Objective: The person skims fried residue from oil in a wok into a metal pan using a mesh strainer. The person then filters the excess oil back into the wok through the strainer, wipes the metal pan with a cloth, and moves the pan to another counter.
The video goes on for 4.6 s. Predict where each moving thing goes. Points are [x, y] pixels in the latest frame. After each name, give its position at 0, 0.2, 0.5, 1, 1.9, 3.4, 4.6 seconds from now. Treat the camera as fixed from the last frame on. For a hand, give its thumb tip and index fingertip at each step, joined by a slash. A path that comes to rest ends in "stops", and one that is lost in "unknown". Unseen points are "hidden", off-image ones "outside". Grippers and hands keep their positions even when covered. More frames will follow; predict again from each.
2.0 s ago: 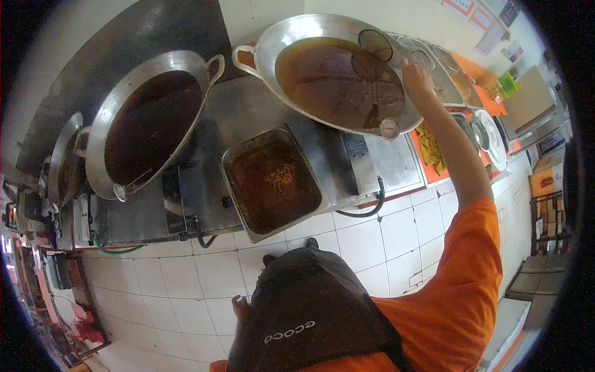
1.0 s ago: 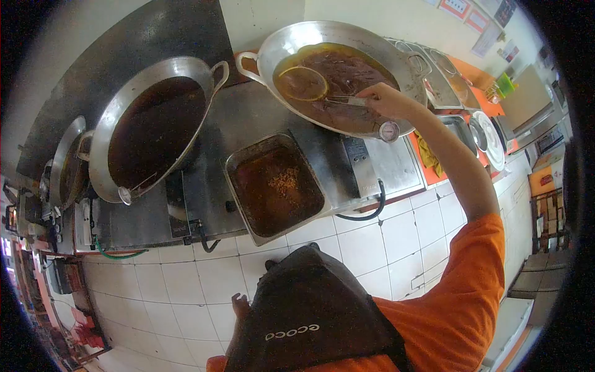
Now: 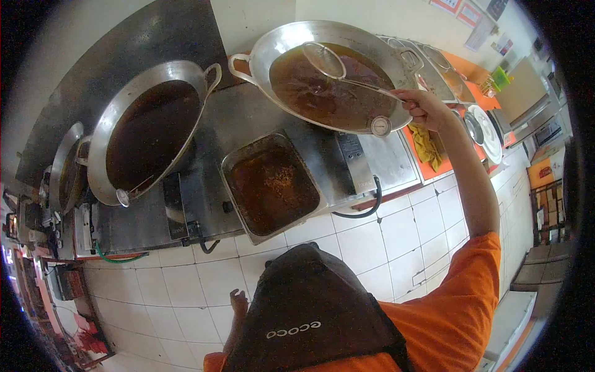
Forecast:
long-handled mesh strainer: [324, 60] [340, 58] [335, 76] [270, 127] [285, 192] [281, 173] [360, 44]
left hand: [244, 294]/[240, 290] [243, 293]/[239, 290] [242, 292]/[238, 288] [241, 292]/[236, 289] [241, 289]/[235, 286] [242, 292]/[235, 289] [248, 309]/[246, 306]
right hand: [402, 94]/[392, 92] [414, 95]/[403, 93] [410, 107]/[401, 104] [367, 188]/[361, 173] [365, 232]/[358, 221] [352, 219]/[347, 206] [395, 70]/[393, 60]

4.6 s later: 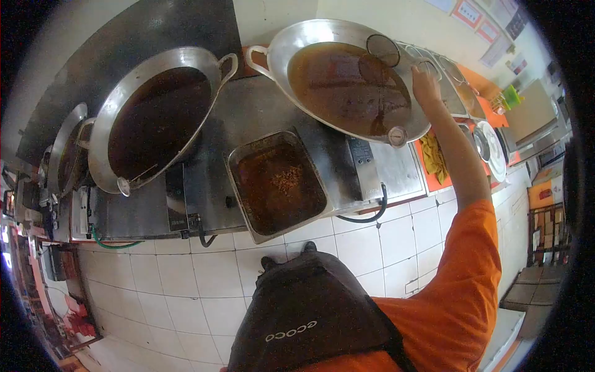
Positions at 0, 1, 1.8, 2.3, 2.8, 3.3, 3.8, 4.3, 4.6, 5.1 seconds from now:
long-handled mesh strainer: [383, 50] [307, 82] [322, 71] [339, 77] [307, 100] [292, 178] [291, 173] [291, 168] [294, 166] [287, 183]
left hand: [243, 305]/[241, 302] [231, 318]/[233, 317] [236, 293]/[229, 290] [236, 286]/[230, 284] [241, 287]/[234, 284] [239, 289]/[241, 287] [241, 285]/[239, 282] [236, 286]/[239, 284] [238, 286]/[240, 284] [242, 284]/[238, 278]
right hand: [416, 80]/[414, 70] [376, 106]/[367, 103] [406, 111]/[395, 105] [418, 122]/[408, 117] [403, 186]/[400, 168] [360, 233]/[355, 219] [358, 230]/[353, 216] [357, 229]/[352, 214] [356, 227]/[354, 214] [357, 236]/[349, 236]

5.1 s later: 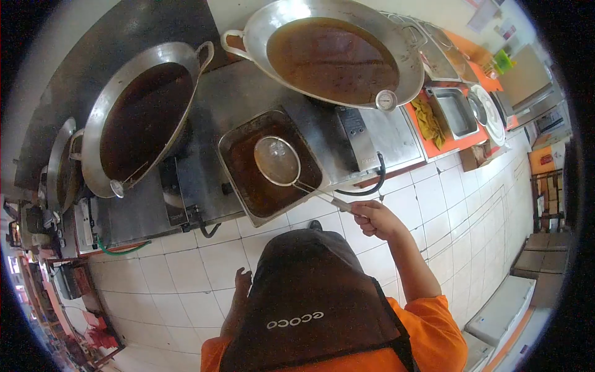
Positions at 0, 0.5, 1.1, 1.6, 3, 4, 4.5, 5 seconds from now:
long-handled mesh strainer: [277, 161] [336, 4] [338, 24] [303, 40] [309, 59] [282, 157] stops
left hand: [249, 271]/[244, 265] [250, 274]/[245, 268] [255, 287]/[252, 285] [251, 282]/[246, 279] [248, 274]/[245, 269] [251, 273]/[247, 267] [251, 274]/[251, 270] [246, 276]/[241, 268]
right hand: [356, 207]/[348, 208] [429, 63]/[421, 51] [379, 45]/[377, 41] [360, 62]/[351, 55] [401, 88]/[390, 84] [360, 210]/[352, 195] stops

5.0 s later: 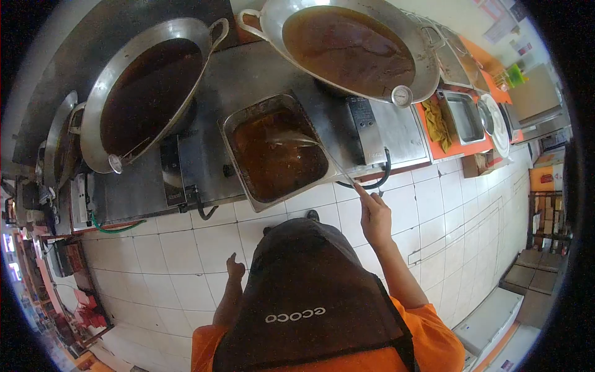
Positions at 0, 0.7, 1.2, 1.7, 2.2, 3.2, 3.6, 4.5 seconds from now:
long-handled mesh strainer: [292, 139] [292, 134] [280, 140] [395, 9] [392, 46] [319, 61] [312, 51] [330, 35]
left hand: [240, 261]/[236, 253] [242, 259]/[234, 254] [242, 258]/[236, 253] [245, 260]/[238, 254] [251, 266]/[244, 261] [248, 266]/[250, 266] [247, 263]/[249, 263] [245, 260]/[242, 254]
right hand: [366, 201]/[360, 185] [365, 201]/[360, 186] [360, 208]/[351, 204] [453, 57]/[447, 43] [437, 73]/[434, 69] [411, 78]/[400, 75] [414, 75]/[400, 72] [424, 83]/[412, 78]

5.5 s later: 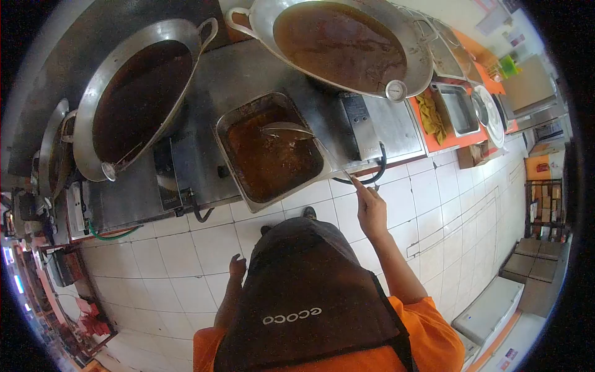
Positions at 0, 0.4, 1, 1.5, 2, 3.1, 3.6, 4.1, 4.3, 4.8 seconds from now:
long-handled mesh strainer: [287, 130] [281, 129] [278, 128] [278, 135] [277, 129] outside [342, 9] [326, 33] [320, 42] [316, 51]
left hand: [244, 259]/[241, 253] [243, 259]/[243, 256] [244, 262]/[246, 262] [242, 263]/[244, 264] [240, 262]/[243, 264] [241, 261]/[244, 263] [262, 276]/[259, 276] [259, 262]/[258, 263] stops
right hand: [362, 193]/[357, 178] [355, 192]/[351, 175] [354, 189]/[349, 174] [357, 189]/[351, 174] [358, 189]/[353, 174] [438, 37]/[434, 25] [404, 25]/[395, 18] [395, 52]/[386, 47] [399, 60]/[391, 54] [413, 67]/[406, 67]

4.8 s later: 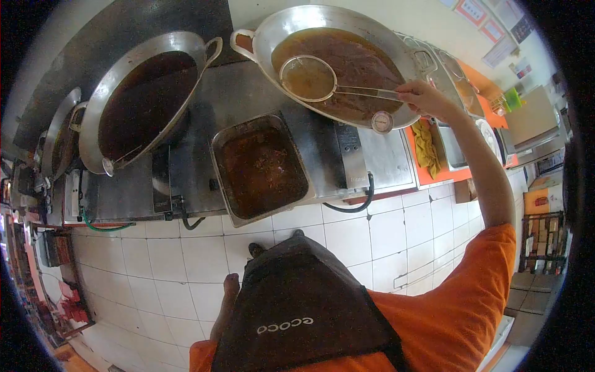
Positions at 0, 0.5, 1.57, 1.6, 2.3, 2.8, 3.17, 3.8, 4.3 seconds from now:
long-handled mesh strainer: [309, 79] [362, 67] [345, 83] [342, 83] [301, 80] [304, 56] [289, 63] [269, 165] [274, 158]
left hand: [237, 276]/[236, 279] [234, 276]/[233, 277] [233, 280]/[233, 280] [233, 280]/[233, 280] [233, 280]/[232, 280] [231, 277]/[230, 281] [229, 278]/[229, 278] [224, 270]/[223, 274] [221, 266]/[222, 273]
right hand: [401, 98]/[395, 98] [442, 94]/[439, 95] [407, 101]/[400, 96] [406, 101]/[400, 96] [400, 99]/[390, 99] [399, 94]/[388, 92] [394, 114]/[389, 103] [343, 222]/[337, 207] [347, 223]/[341, 207]

